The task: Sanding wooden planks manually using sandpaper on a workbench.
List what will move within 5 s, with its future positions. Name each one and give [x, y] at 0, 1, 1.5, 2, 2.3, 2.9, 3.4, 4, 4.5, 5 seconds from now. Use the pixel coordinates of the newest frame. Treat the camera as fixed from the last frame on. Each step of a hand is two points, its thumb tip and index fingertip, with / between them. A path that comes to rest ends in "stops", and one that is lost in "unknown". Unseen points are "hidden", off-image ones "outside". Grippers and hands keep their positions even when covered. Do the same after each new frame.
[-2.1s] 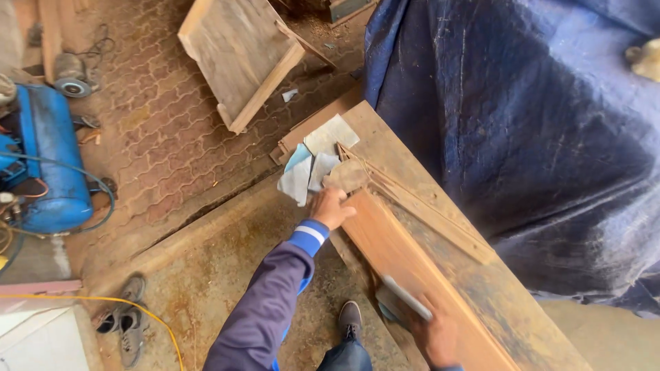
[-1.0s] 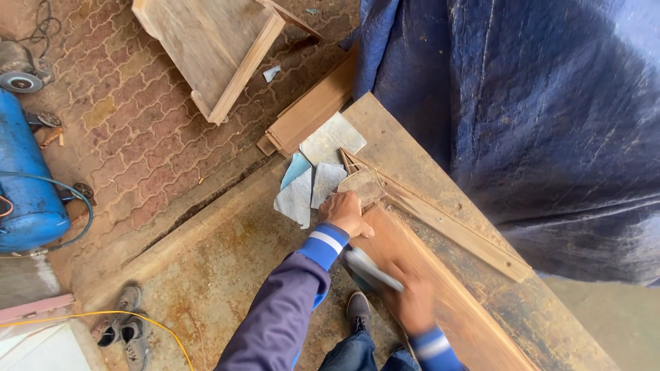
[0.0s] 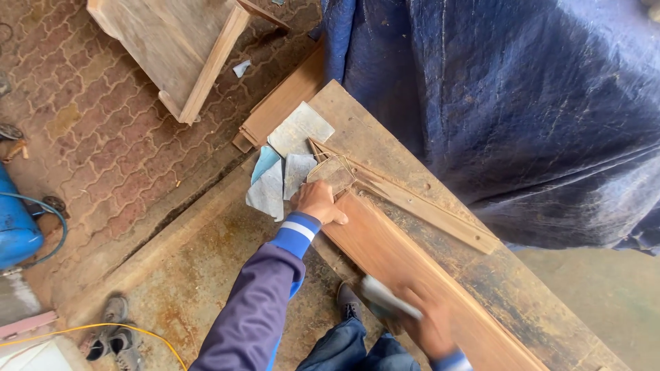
folded blue-and-white sandpaper: [388, 300] [394, 312] [447, 367] outside outside outside outside outside outside outside
wide reddish wooden plank: [436, 291] outside outside outside outside outside outside outside stops
left hand: [344, 221]/[330, 207] [404, 279]/[395, 264] [402, 278]/[391, 262] [476, 358]/[457, 338] [476, 354]/[455, 336] [468, 352]/[449, 335] [469, 351]/[451, 334] outside outside outside
right hand: [396, 309]/[394, 291] [406, 327]/[407, 314] outside/[461, 366] outside outside outside outside outside outside outside

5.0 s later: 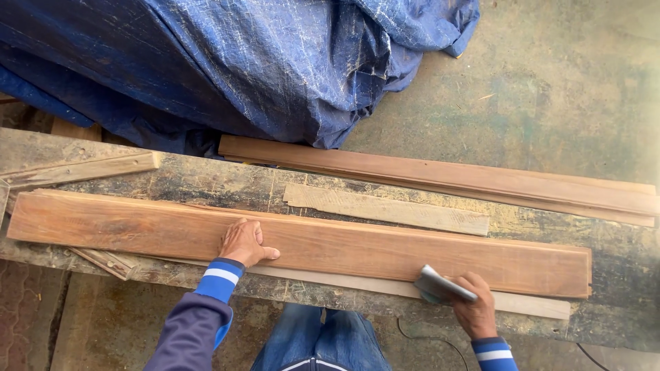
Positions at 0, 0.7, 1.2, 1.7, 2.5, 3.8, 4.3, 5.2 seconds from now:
folded blue-and-white sandpaper: [443, 286] [520, 294] [507, 294] [533, 299] [464, 288] [305, 272] [302, 264] [297, 250]
wide reddish wooden plank: [312, 244] [316, 242] [309, 244] [306, 245] [337, 237] [289, 231] [302, 244] [302, 244]
left hand: [276, 255]/[254, 243] [350, 266]/[328, 259] [344, 268]/[328, 261] [342, 268]/[324, 260] [350, 265]/[334, 258] [173, 223]/[162, 231] [265, 266]/[266, 253] [157, 265]/[160, 250]
right hand: [439, 288]/[437, 283] [528, 298]/[524, 286] [521, 289]/[516, 284] [544, 296]/[542, 291] [474, 288]/[467, 280] [316, 271]/[306, 260] unknown

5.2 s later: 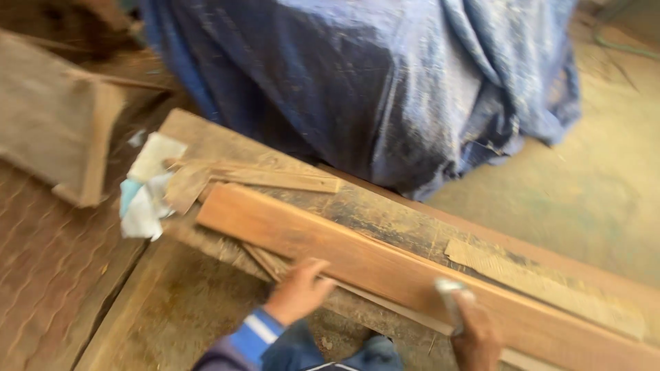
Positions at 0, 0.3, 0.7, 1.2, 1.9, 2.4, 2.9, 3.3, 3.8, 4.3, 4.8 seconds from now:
folded blue-and-white sandpaper: [454, 302] [354, 262] [414, 259] [411, 281] [468, 318] [468, 318] [351, 255] [361, 262] [396, 271] [412, 299] [419, 304]
folded brown sandpaper: [187, 187] [187, 187] [179, 177] [219, 200] [363, 287] [414, 302] [291, 237] [291, 239] [291, 238] stops
left hand: [325, 281]/[324, 266] [256, 254]/[262, 233] [182, 191]/[172, 171] [208, 206]/[220, 187] [339, 277]/[362, 268] [395, 295]/[416, 283] [284, 248]/[303, 225] stops
right hand: [464, 317]/[455, 296] [343, 282]/[340, 254] [261, 282]/[258, 256] [386, 281]/[395, 266] [454, 317]/[461, 303] [455, 317]/[465, 305] [348, 271]/[348, 245] [368, 276]/[376, 253] [381, 278]/[392, 257] [393, 300]/[402, 281] [394, 302]/[406, 284]

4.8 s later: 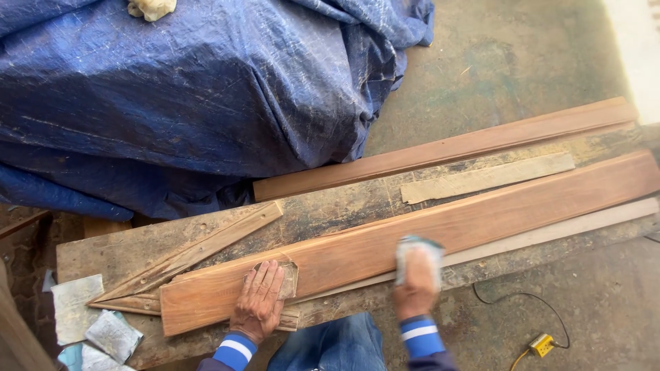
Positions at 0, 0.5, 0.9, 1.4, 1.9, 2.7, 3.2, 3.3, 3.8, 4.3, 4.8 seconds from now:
folded blue-and-white sandpaper: [420, 261] [470, 243] [446, 252] [562, 211] [565, 204] stops
folded brown sandpaper: [279, 278] [277, 278] [280, 278] [436, 254] [503, 242] [373, 250] [447, 232] [396, 248] [455, 226] [509, 214] [480, 233]
left hand: [280, 298]/[281, 268] [276, 295]/[277, 267] [288, 292]/[284, 267] [434, 270]/[435, 244] [497, 257]/[496, 232] [381, 258]/[376, 238] [443, 237]/[442, 219] [407, 252]/[399, 234] [456, 235]/[451, 215] [503, 223]/[498, 205] [479, 242]/[471, 221]
right hand: [400, 273]/[400, 252] [448, 249]/[451, 237] [443, 263]/[434, 245] [558, 227]/[553, 205] [563, 216]/[557, 200] [553, 223]/[553, 204] [554, 224]/[554, 203] [556, 221]/[554, 200] stops

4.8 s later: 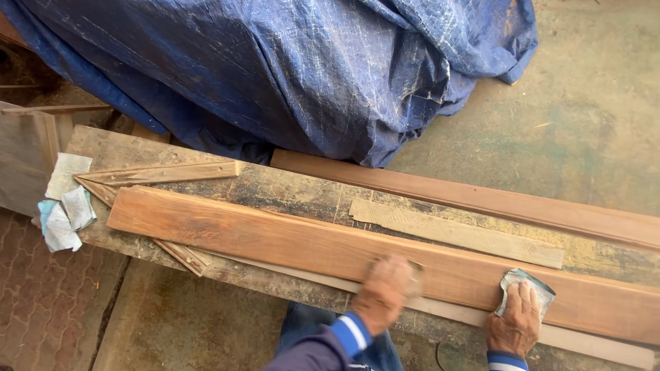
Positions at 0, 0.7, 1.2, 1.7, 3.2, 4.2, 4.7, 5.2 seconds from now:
folded blue-and-white sandpaper: [526, 294] [439, 279] [463, 292] [435, 291] [622, 320] outside outside [494, 277]
folded brown sandpaper: [403, 278] [253, 246] [249, 243] [252, 242] [442, 281] [578, 317] [604, 307] [316, 242]
wide reddish wooden plank: [382, 261] [382, 261] [361, 236] [372, 245] [547, 283] [554, 286] [531, 290] [423, 275]
left hand: [397, 287]/[400, 262] [244, 257]/[261, 236] [235, 251]/[258, 234] [244, 244]/[256, 239] [442, 298]/[452, 272] [568, 321]/[590, 307] [585, 313]/[600, 292] [329, 247]/[310, 233]
right hand: [507, 308]/[514, 284] [425, 285]/[431, 265] [436, 296]/[443, 277] [422, 296]/[429, 280] [617, 332]/[616, 312] outside outside [465, 312]/[453, 292]

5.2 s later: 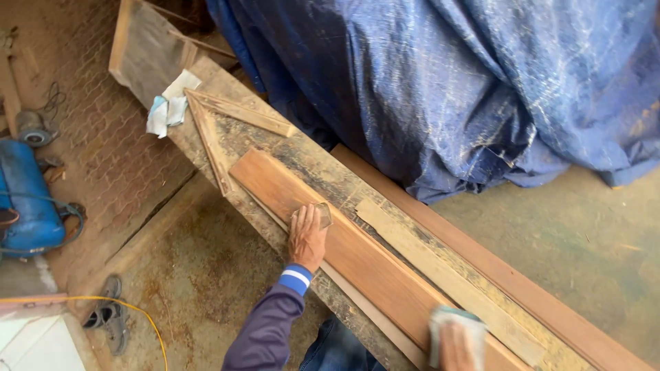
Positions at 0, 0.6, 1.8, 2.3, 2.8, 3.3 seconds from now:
folded blue-and-white sandpaper: [457, 335] [383, 271] [361, 233] [319, 204] [313, 209] [299, 213]
folded brown sandpaper: [317, 216] [257, 169] [247, 166] stops
wide reddish wooden plank: [379, 280] [314, 216] stops
left hand: [325, 226]/[316, 207] [253, 177]/[255, 163] [246, 176]/[245, 155] stops
right hand: [411, 350]/[410, 325] [371, 274]/[366, 261] [349, 252]/[350, 227] [314, 223]/[313, 203] [305, 227]/[305, 207] [295, 226]/[286, 211]

